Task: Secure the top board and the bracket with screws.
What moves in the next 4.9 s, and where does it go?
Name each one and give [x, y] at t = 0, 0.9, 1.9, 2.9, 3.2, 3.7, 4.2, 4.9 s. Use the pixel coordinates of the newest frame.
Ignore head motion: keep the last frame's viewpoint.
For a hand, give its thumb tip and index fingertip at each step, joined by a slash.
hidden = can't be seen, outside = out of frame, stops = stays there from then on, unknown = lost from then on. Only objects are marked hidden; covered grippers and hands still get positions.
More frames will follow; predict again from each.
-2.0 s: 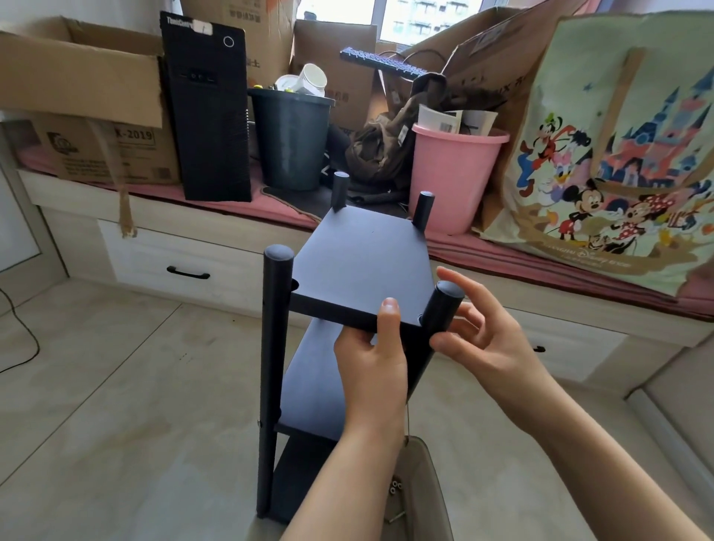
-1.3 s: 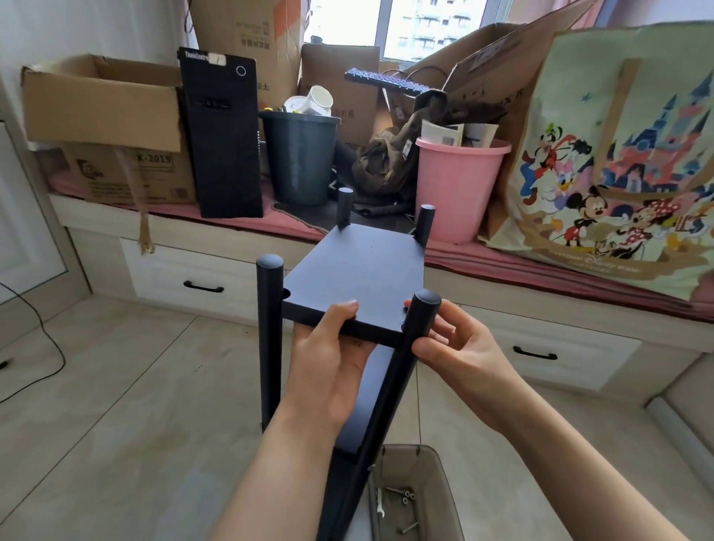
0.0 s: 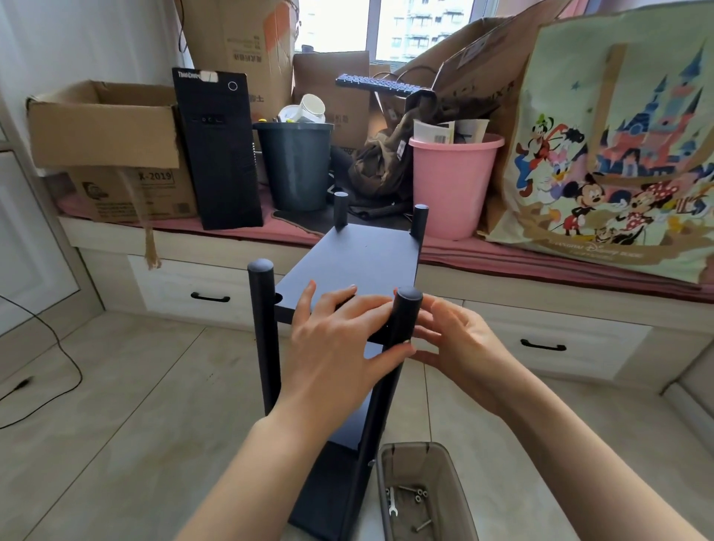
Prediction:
black three-tier shelf rack: [340, 374] [334, 366] [75, 416] [255, 424] [265, 443] [283, 438] [288, 443] [291, 439]
left hand: [411, 345]/[395, 313] [399, 340]/[404, 289] [45, 340]/[48, 311] [185, 523]/[162, 472] outside/[179, 532] outside stops
right hand: [423, 297]/[396, 287] [383, 279]/[373, 279] [35, 307]/[35, 317] [182, 427]/[165, 451] [188, 487]/[180, 513] [237, 507]/[222, 510] [385, 484]/[380, 489] [375, 515]/[373, 513]

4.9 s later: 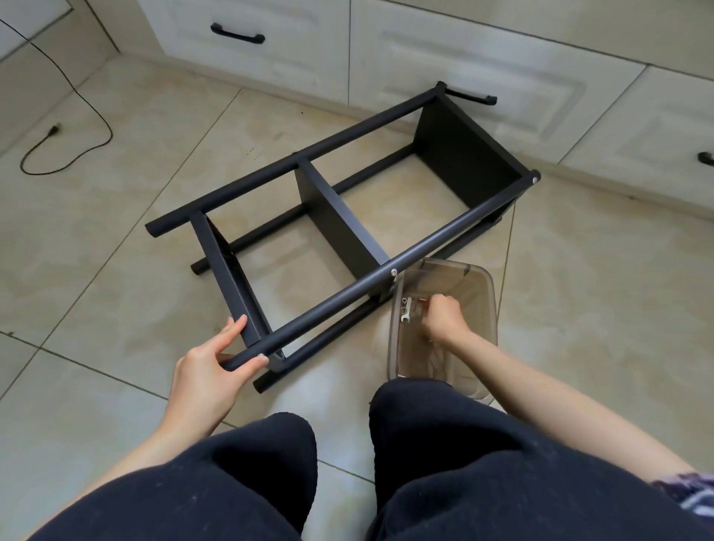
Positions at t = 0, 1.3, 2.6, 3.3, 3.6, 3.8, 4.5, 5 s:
black three-tier shelf rack: [344, 229] [326, 224] [310, 233] [304, 232] stops
small metal nut: [425, 310] [343, 278] [224, 335] [219, 354] stops
left hand: [264, 358]/[242, 313] [243, 346]/[225, 298] [217, 372]/[211, 316] stops
right hand: [429, 318]/[427, 315] [346, 279]/[345, 276] [223, 334]/[224, 333] [216, 355]/[220, 354] stops

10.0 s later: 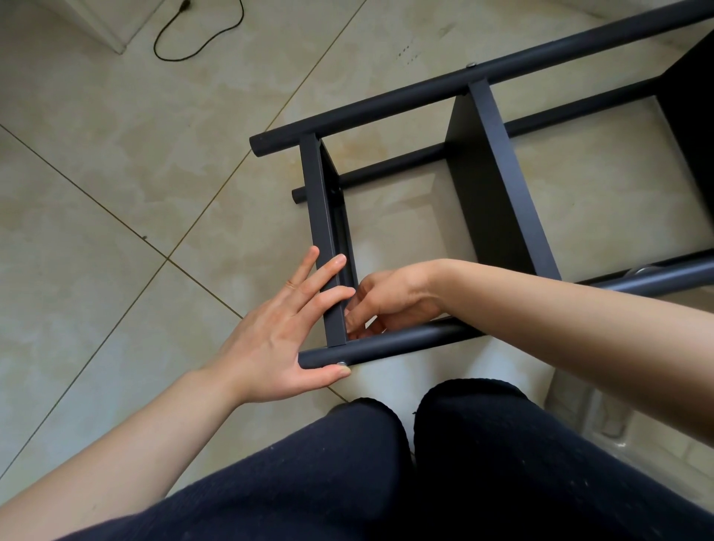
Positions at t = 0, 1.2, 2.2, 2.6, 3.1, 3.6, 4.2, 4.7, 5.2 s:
black three-tier shelf rack: [502, 190] [504, 194] [512, 208] [508, 210] [513, 205] [527, 158] hidden hidden hidden
left hand: [354, 366]/[358, 288] [352, 364]/[355, 281] [348, 363]/[338, 265] [347, 357]/[313, 276] [329, 347]/[324, 340] [274, 261]/[278, 261] unknown
right hand: [348, 332]/[348, 336] [346, 331]/[350, 334] [347, 322]/[351, 334] [368, 313]/[389, 330] [403, 331]/[419, 314] [387, 265]/[404, 263] unknown

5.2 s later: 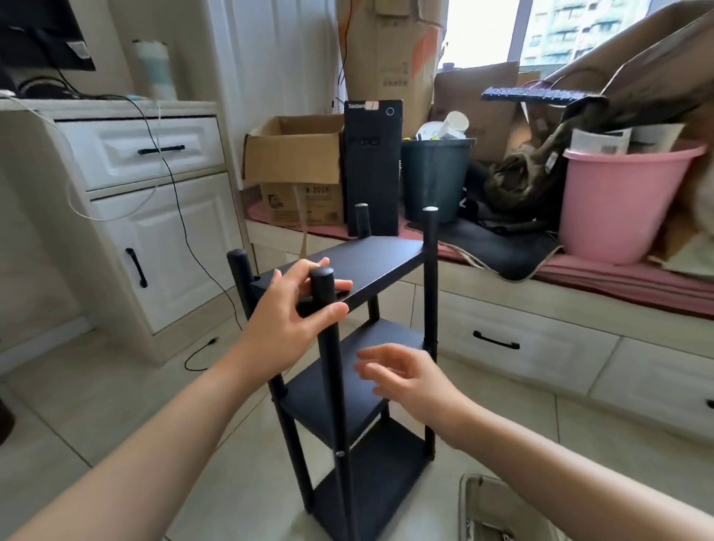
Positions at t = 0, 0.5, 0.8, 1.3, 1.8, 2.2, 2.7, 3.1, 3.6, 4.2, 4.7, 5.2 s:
black three-tier shelf rack: [351, 385] [347, 373] [341, 370] [345, 384] [355, 392] [357, 390] [352, 396] [350, 391] [348, 385] [349, 381] [348, 385] [351, 387]
left hand: [343, 304]/[335, 276] [280, 315]/[281, 296] [263, 304]/[268, 257] [283, 340]/[303, 283] [390, 333]/[397, 295] [381, 317]/[394, 279] [385, 347]/[401, 307] [395, 340]/[370, 335] [409, 303]/[410, 299] [411, 302]/[415, 298] [412, 298]/[424, 297] [410, 310]/[419, 320]
right hand: [365, 363]/[356, 353] [439, 304]/[461, 283] [430, 301]/[432, 292] [432, 346]/[434, 341] [442, 359]/[435, 351] [444, 361]/[435, 352] [442, 364]/[440, 356] [444, 361]/[441, 354] [445, 363]/[438, 360] [446, 357]/[431, 348] [446, 357]/[446, 322] [449, 358]/[457, 297]

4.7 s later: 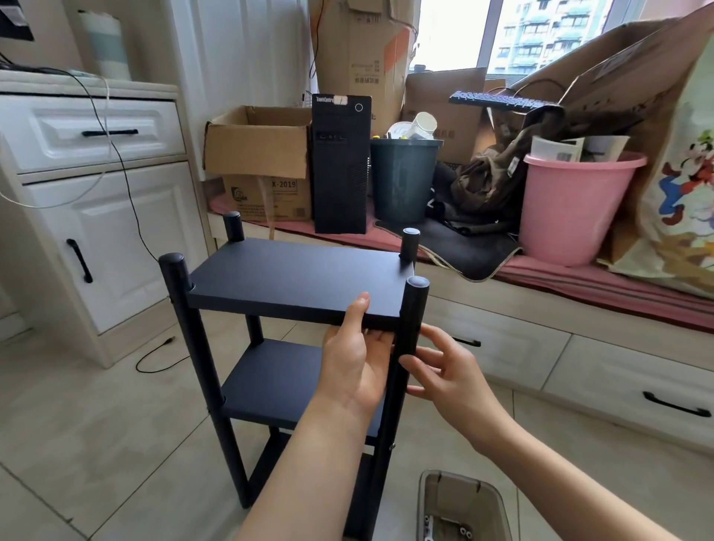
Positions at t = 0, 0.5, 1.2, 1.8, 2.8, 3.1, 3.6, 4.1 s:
black three-tier shelf rack: [301, 387] [304, 388] [314, 387] [330, 388] [362, 387] [355, 388] [336, 408] [313, 399]
silver screw: hidden hidden hidden outside hidden hidden [437, 419] [448, 346]
left hand: [369, 296]/[382, 295] [368, 308]/[377, 319] [414, 358]/[389, 305] [414, 347]/[391, 305] [419, 343]/[400, 313] [425, 338]/[401, 312] [426, 358]/[405, 330] [371, 327]/[360, 363]
right hand: [403, 356]/[404, 321] [405, 357]/[414, 295] [446, 367]/[416, 304] [469, 399]/[452, 379] outside outside/[447, 529] [425, 413]/[422, 420] [447, 347]/[443, 354]

